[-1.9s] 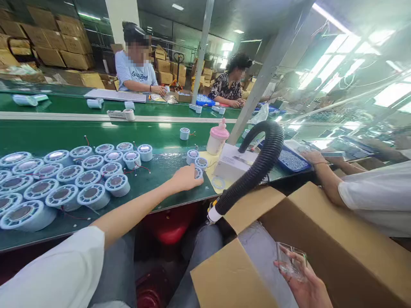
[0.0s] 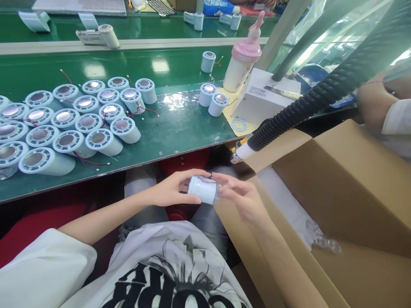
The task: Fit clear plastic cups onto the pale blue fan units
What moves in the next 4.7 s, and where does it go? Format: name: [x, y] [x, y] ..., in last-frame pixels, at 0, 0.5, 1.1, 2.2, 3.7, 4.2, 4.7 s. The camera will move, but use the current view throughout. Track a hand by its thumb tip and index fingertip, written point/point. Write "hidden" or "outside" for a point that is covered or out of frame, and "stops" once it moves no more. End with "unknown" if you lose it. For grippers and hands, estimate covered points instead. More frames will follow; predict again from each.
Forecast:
pale blue fan unit: [202, 189] [204, 194] [205, 200] [206, 200] hidden hidden hidden
clear plastic cup: [209, 191] [210, 195] [212, 200] [213, 202] hidden hidden hidden
pale blue fan unit: [218, 104] [218, 104] [218, 104] [218, 104] [218, 104] [218, 104] [207, 146]
left hand: [201, 202]/[211, 176] [201, 213]/[215, 177] [196, 222]/[214, 182] [197, 222]/[213, 186] unknown
right hand: [218, 191]/[215, 189] [213, 212]/[216, 189] [220, 205]/[218, 189] [231, 182]/[207, 207] unknown

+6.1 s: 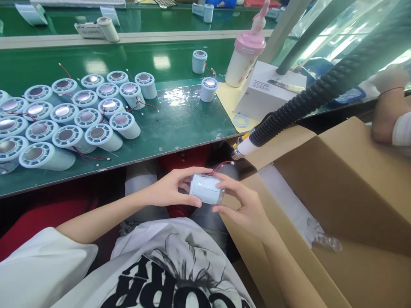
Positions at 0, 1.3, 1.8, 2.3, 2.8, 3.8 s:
pale blue fan unit: [205, 189] [231, 161] [215, 181] [211, 190] [211, 194] [194, 210]
clear plastic cup: [211, 191] [234, 164] [221, 185] [221, 195] [218, 197] [222, 214]
left hand: [201, 207]/[214, 173] [232, 164]/[235, 148] [203, 197]/[214, 165] [200, 208]/[209, 173] [198, 215]/[219, 172] [187, 229]/[206, 215]
right hand: [213, 208]/[215, 187] [236, 173]/[239, 162] [220, 203]/[229, 179] [223, 213]/[227, 186] [221, 216]/[227, 188] [233, 218]/[227, 196]

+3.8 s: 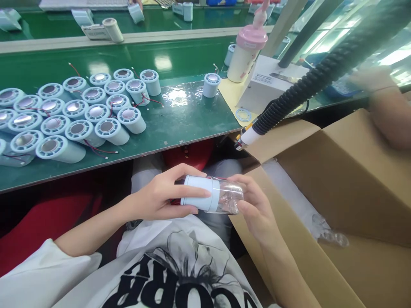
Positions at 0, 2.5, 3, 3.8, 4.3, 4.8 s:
pale blue fan unit: [112, 131] [96, 140] [129, 205] [155, 213] [152, 218] [163, 205]
clear plastic cup: hidden hidden [171, 199] [184, 197] [181, 194] [175, 202]
left hand: [193, 212]/[211, 197] [121, 140]/[105, 129] [135, 178]/[150, 197] [168, 212]/[173, 199] [166, 198]/[174, 202] [172, 221]/[175, 187]

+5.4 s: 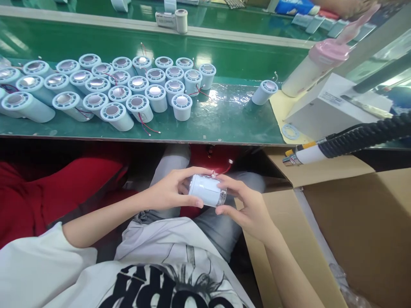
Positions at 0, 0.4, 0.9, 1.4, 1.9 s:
left hand: [203, 208]/[212, 175] [198, 220]/[215, 179] [196, 220]/[215, 180] [197, 220]/[218, 183] [199, 214]/[216, 179]
right hand: [216, 210]/[217, 186] [220, 209]/[219, 187] [224, 188]/[218, 187] [223, 176]/[212, 193] [223, 175]/[205, 205]

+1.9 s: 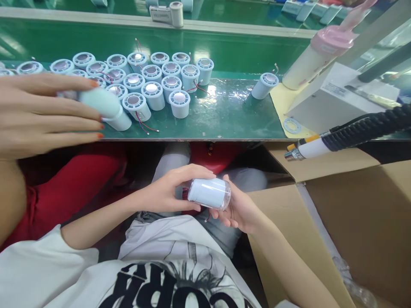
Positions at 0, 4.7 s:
left hand: [199, 212]/[216, 177] [270, 97]/[272, 130]

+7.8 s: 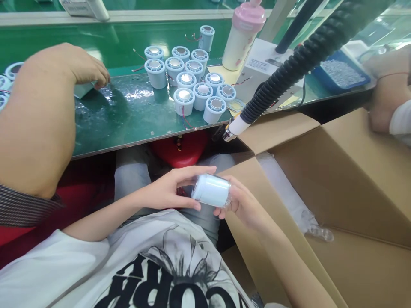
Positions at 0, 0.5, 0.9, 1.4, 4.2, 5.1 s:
pale blue fan unit: [211, 191] [221, 151] [212, 157] [211, 180] hidden hidden
clear plastic cup: [216, 192] [224, 154] [216, 159] [218, 182] hidden hidden
pale blue fan unit: [215, 110] [215, 110] [215, 110] [215, 110] [213, 104] [189, 186]
clear plastic cup: hidden hidden hidden hidden [306, 188] [217, 168]
left hand: [201, 207]/[217, 168] [220, 153]/[226, 131] [207, 165]/[213, 142] [206, 198]/[217, 164] [217, 109]/[199, 96] [206, 172]/[205, 181]
right hand: [225, 183]/[217, 185] [232, 147]/[216, 151] [225, 149]/[209, 158] [234, 185]/[216, 172] [318, 183]/[307, 191] [216, 181]/[204, 171]

